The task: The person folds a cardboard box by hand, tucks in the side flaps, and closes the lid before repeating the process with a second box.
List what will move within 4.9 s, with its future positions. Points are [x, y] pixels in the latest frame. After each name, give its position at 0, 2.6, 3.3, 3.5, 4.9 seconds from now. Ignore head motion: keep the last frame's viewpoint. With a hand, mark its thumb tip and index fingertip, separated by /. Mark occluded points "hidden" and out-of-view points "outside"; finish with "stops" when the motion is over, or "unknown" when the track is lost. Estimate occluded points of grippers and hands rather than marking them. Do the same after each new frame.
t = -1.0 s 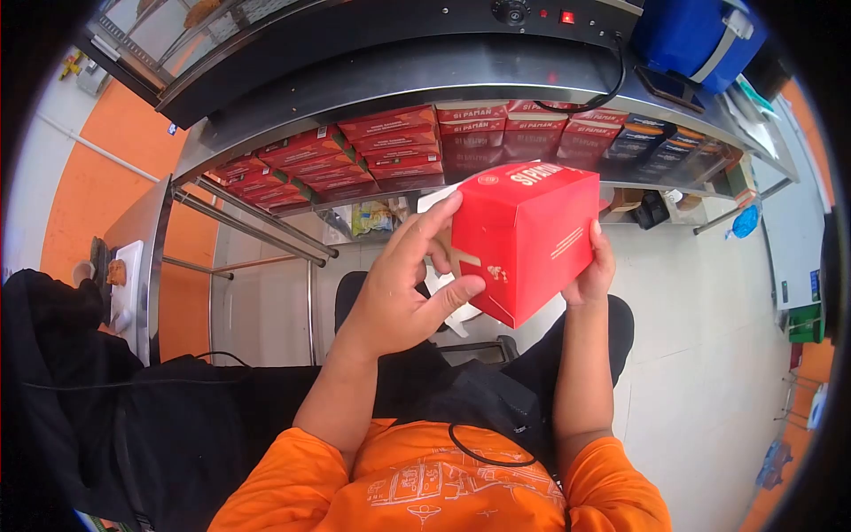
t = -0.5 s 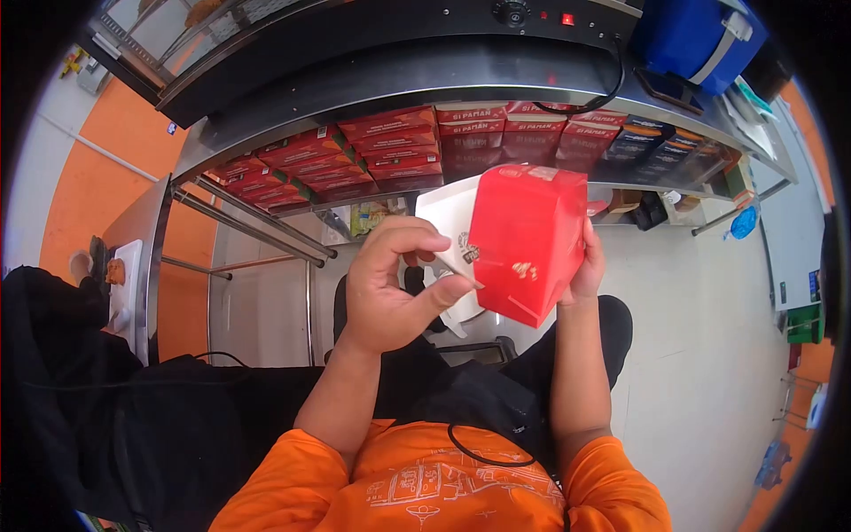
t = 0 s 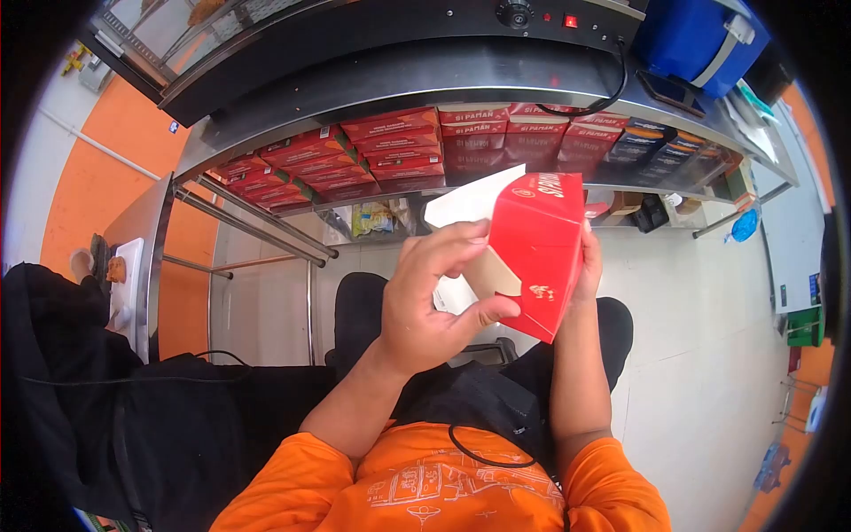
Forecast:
red and cream cardboard food box: [521, 247] [577, 331] [545, 335] [515, 320] [454, 263]
left hand: [511, 305]/[476, 239] [581, 379]/[608, 309] [562, 341]/[543, 257] [528, 290]/[503, 227] [431, 234]/[430, 212]
right hand: [586, 223]/[554, 202] [565, 397]/[634, 337] [539, 358]/[574, 314] [511, 367]/[540, 292] [482, 333]/[479, 275]

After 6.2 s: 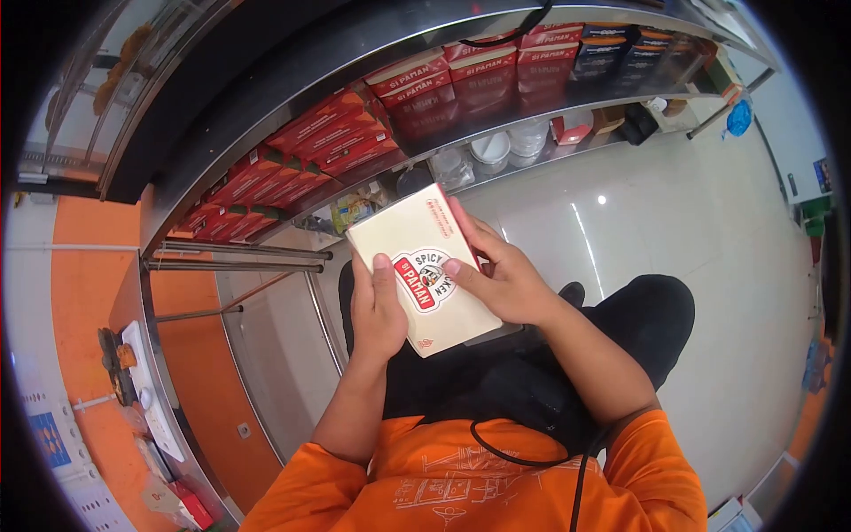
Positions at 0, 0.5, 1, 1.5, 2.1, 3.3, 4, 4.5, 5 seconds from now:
red and cream cardboard food box: [424, 271] [425, 216] [447, 113] [432, 114] stops
red and cream cardboard food box: [450, 261] [450, 261] [450, 261] [450, 261] [456, 248] [444, 224] [412, 252] [426, 276] [459, 298]
left hand: [374, 255]/[364, 230] [388, 239]/[385, 228] [363, 245]/[363, 241] [357, 236]/[357, 236] [356, 235]/[359, 233] [358, 244]/[353, 239] [347, 251]/[353, 236] [357, 261]/[381, 244] unknown
right hand: [446, 269]/[451, 202] [463, 233]/[485, 208] [481, 107]/[483, 111] [459, 197]/[467, 204] [452, 281]/[454, 276] [460, 226]/[458, 221] [561, 183]/[542, 175] [506, 324]/[474, 233] [504, 341]/[470, 251]

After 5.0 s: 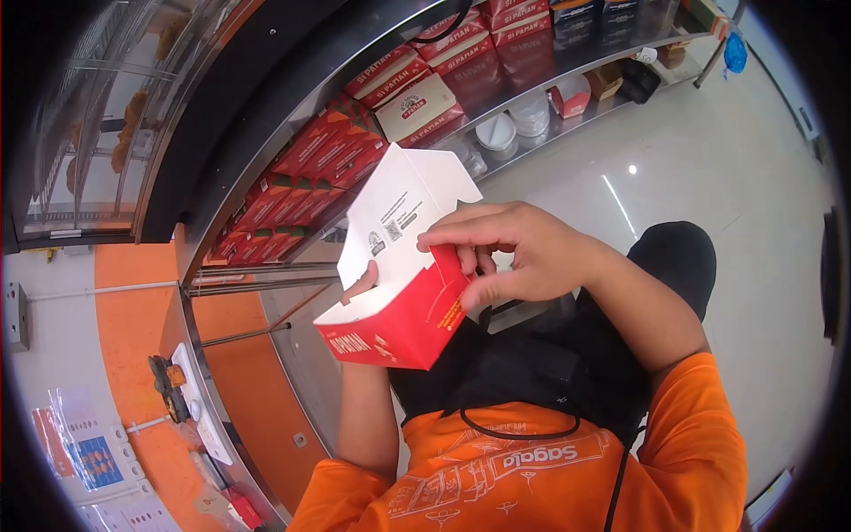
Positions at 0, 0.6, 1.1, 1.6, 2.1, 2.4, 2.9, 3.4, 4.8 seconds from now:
red and cream cardboard food box: [396, 273] [402, 276] [400, 287] [400, 280] [397, 270] [399, 221] [405, 231] [412, 247] [369, 240]
right hand: [473, 314]/[422, 232] [463, 323]/[431, 291] [470, 332]/[418, 277] [465, 321]/[417, 257] [459, 317]/[424, 264] [446, 268]/[440, 182] [455, 224]/[448, 202] [449, 246]/[439, 230] [488, 214]/[494, 156]

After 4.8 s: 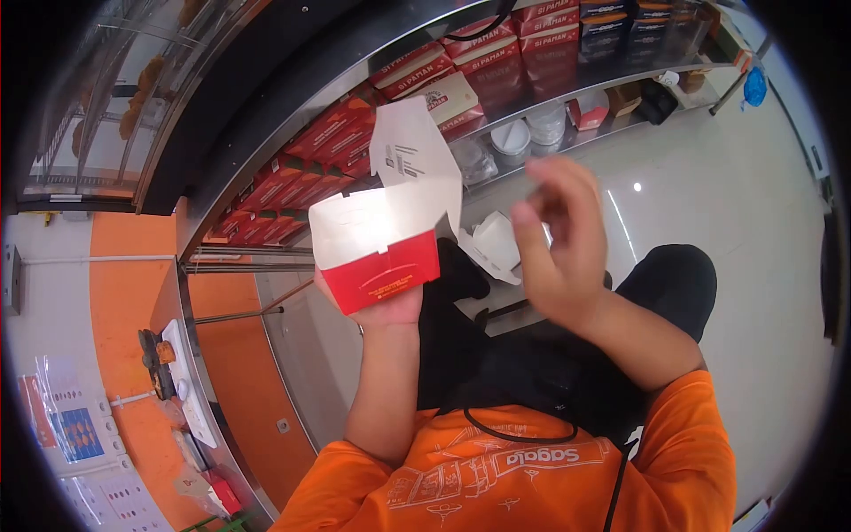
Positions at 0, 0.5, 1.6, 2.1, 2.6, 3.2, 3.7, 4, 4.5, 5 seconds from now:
red and cream cardboard food box: [386, 233] [421, 229] hidden hidden hidden [480, 287] [475, 261] stops
left hand: [325, 254]/[345, 206] [361, 301]/[381, 238] unknown
right hand: [515, 220]/[528, 163] [492, 192]/[489, 172] unknown

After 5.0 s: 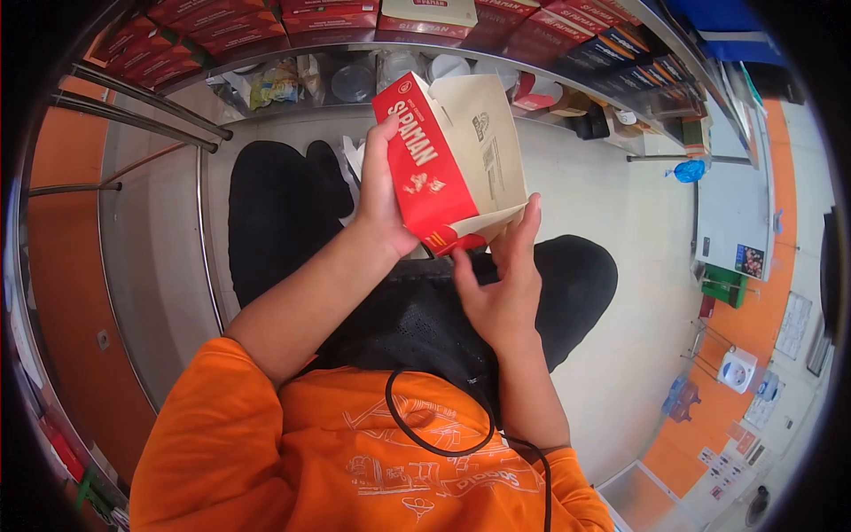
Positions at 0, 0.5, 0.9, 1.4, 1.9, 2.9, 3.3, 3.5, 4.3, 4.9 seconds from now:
red and cream cardboard food box: [449, 160] [493, 95] [480, 73] [536, 79] [554, 82] [548, 82] [552, 53] [548, 54] [553, 47] [469, 72]
left hand: [397, 115]/[447, 117] [305, 107]/[333, 85] [277, 157]/[262, 14] [508, 126]/[419, 20] [563, 169]/[493, 2] [560, 199]/[534, 46] [574, 157]/outside [516, 151]/outside [260, 90]/[294, 7] [202, 57]/outside
right hand: [458, 259]/[551, 202] [585, 170]/[621, 107] [620, 111]/[573, 64] [611, 90]/[576, 54] [612, 87]/[576, 54] [613, 92]/[573, 58] [618, 100]/[576, 57] [621, 111]/[575, 61] [620, 222]/[667, 87] [516, 276]/[674, 117]

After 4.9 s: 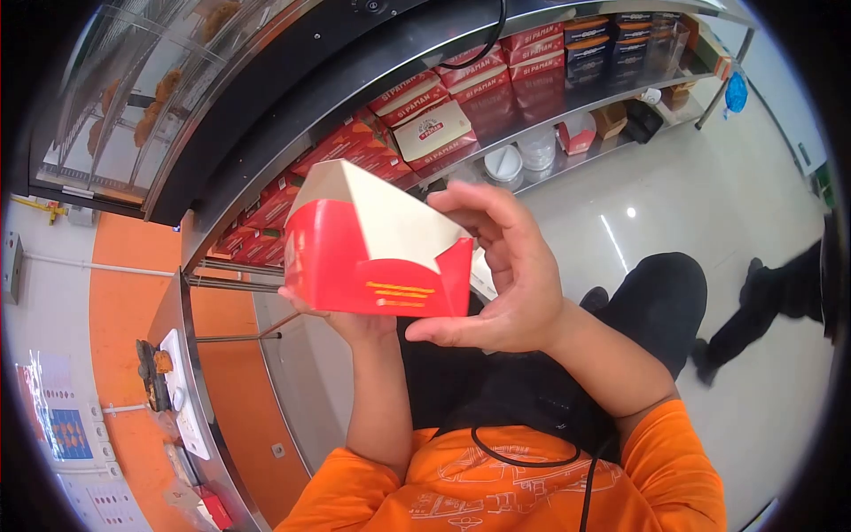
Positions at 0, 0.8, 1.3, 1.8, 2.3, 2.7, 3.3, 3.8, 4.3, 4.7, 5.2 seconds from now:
red and cream cardboard food box: [376, 246] [369, 216] [377, 216] [379, 217] [376, 239] [387, 225] [410, 231] [430, 230] [418, 231] [401, 235] [389, 226]
left hand: [283, 282]/[322, 221] [276, 296]/[303, 240] [290, 304]/[317, 247] [285, 312]/[309, 247] [280, 302]/[306, 238] [324, 252]/[327, 221] [434, 300]/[355, 217] [451, 319]/[378, 223] [433, 280]/[371, 221] [412, 282]/[353, 222] [407, 278]/[344, 221]
right hand: [422, 339]/[452, 186] [433, 273]/[449, 202] [435, 257]/[451, 182] [436, 274]/[451, 196] [432, 300]/[432, 202] [443, 293]/[421, 241] [425, 277]/[436, 183] [444, 268]/[449, 148] [434, 276]/[429, 188] [444, 308]/[421, 195] [437, 317]/[407, 208]

